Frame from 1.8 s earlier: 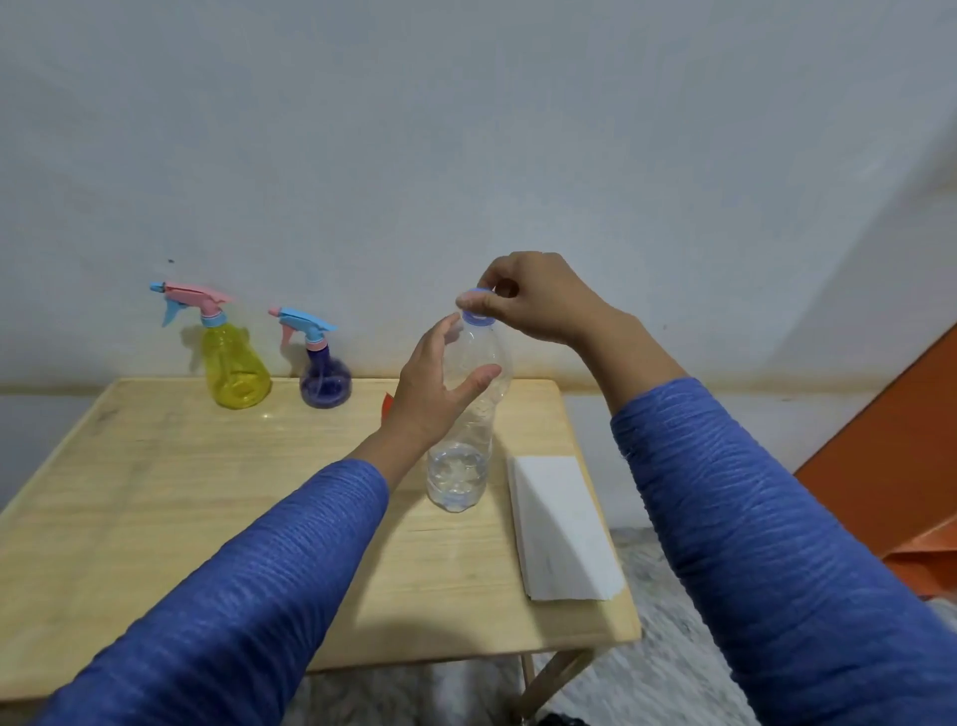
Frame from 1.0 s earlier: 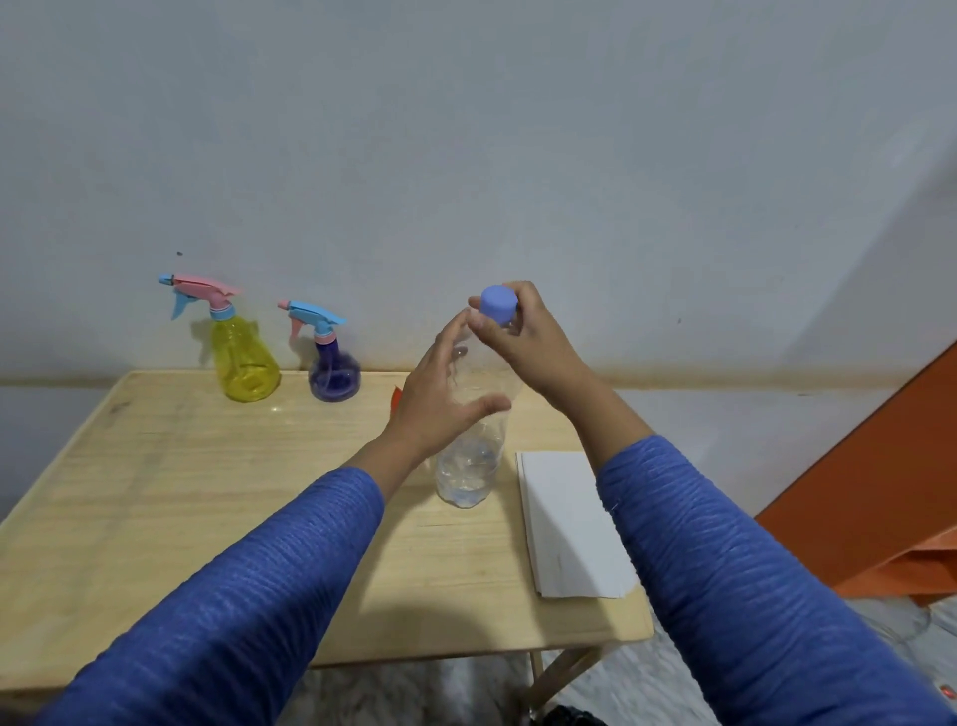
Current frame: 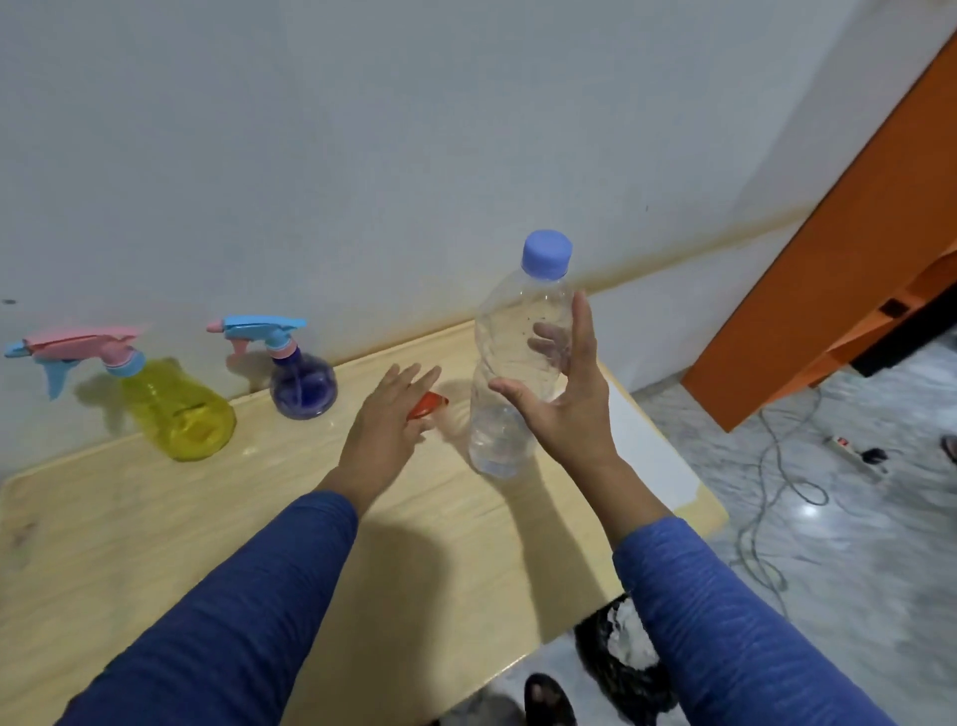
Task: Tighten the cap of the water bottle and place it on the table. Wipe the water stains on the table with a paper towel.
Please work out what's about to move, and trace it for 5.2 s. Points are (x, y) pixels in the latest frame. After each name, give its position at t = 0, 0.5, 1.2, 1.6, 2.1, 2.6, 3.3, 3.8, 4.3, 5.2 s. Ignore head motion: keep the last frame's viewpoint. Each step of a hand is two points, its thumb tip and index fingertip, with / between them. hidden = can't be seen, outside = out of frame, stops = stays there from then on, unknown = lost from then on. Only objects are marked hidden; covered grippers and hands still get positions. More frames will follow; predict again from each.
clear plastic water bottle: (517, 364) (478, 322) (450, 242) (446, 238) (446, 250) stops
blue bottle cap: (546, 253) (476, 195) (455, 134) stops
red funnel: (426, 404) (407, 402) (397, 365) stops
white paper towel sheet: (650, 449) (650, 449) (650, 449) (650, 449) (650, 449) (650, 449) (650, 449) (615, 441) (615, 434) (439, 409)
left hand: (427, 420)/(435, 361) (398, 385)/(423, 352) (408, 384)/(371, 357) (416, 378)/(384, 356) (419, 372)/(374, 354) (461, 335)/(431, 298) (609, 482)/(612, 434) (607, 484)/(610, 456) (597, 449)/(602, 447) (435, 436)/(430, 438)
right hand: (490, 380)/(572, 291) (448, 333)/(526, 235) (435, 257)/(484, 169) (430, 253)/(475, 166) (470, 304)/(488, 274) (523, 327)/(542, 301) (623, 502)/(641, 469) (634, 513)/(639, 490) (655, 488)/(648, 479) (508, 411)/(500, 414)

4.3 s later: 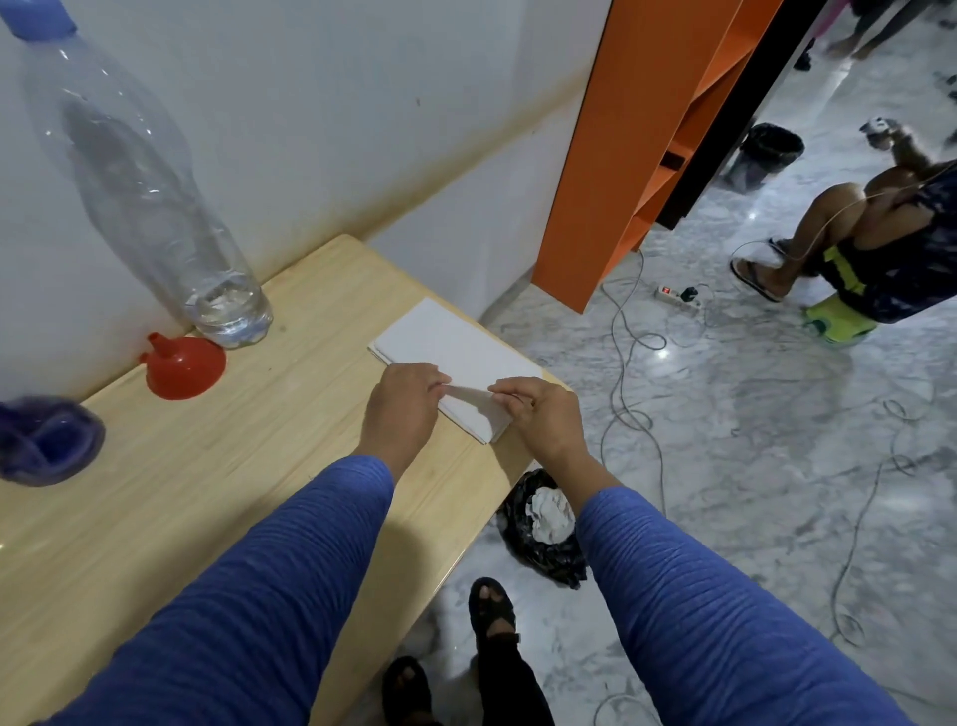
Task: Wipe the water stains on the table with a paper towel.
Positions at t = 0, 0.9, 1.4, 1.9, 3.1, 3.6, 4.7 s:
white paper towel sheet: (453, 356) (217, 403) (239, 394) (195, 414) outside (140, 554) (84, 700)
left hand: (438, 378)/(444, 374) (243, 434)/(241, 438) (248, 416)/(186, 395) (203, 438)/(148, 421) outside (159, 566)/(89, 550) (96, 703)/(36, 677)
right hand: (500, 396)/(493, 389) (325, 374)/(317, 381) (269, 406)/(270, 357) (228, 425)/(229, 383) outside (174, 558)/(170, 503) (137, 686)/(126, 618)

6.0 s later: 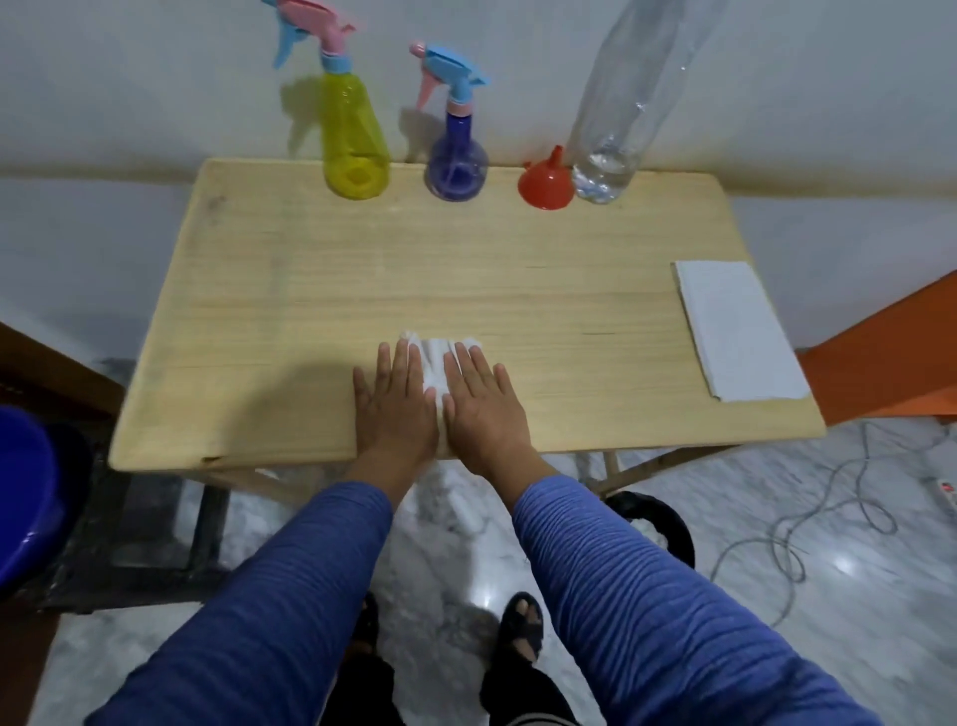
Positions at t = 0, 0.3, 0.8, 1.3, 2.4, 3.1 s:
white paper towel sheet: (437, 368) (597, 360) (635, 398) (635, 419) (845, 528) (804, 562)
left hand: (429, 383)/(409, 339) (589, 374)/(573, 333) (644, 426)/(609, 375) (593, 445)/(602, 424) (830, 472)/(831, 473) (798, 546)/(793, 546)
right hand: (447, 390)/(452, 348) (608, 384)/(611, 344) (639, 424)/(651, 382) (659, 459)/(658, 436) (889, 537)/(884, 518) (820, 574)/(824, 570)

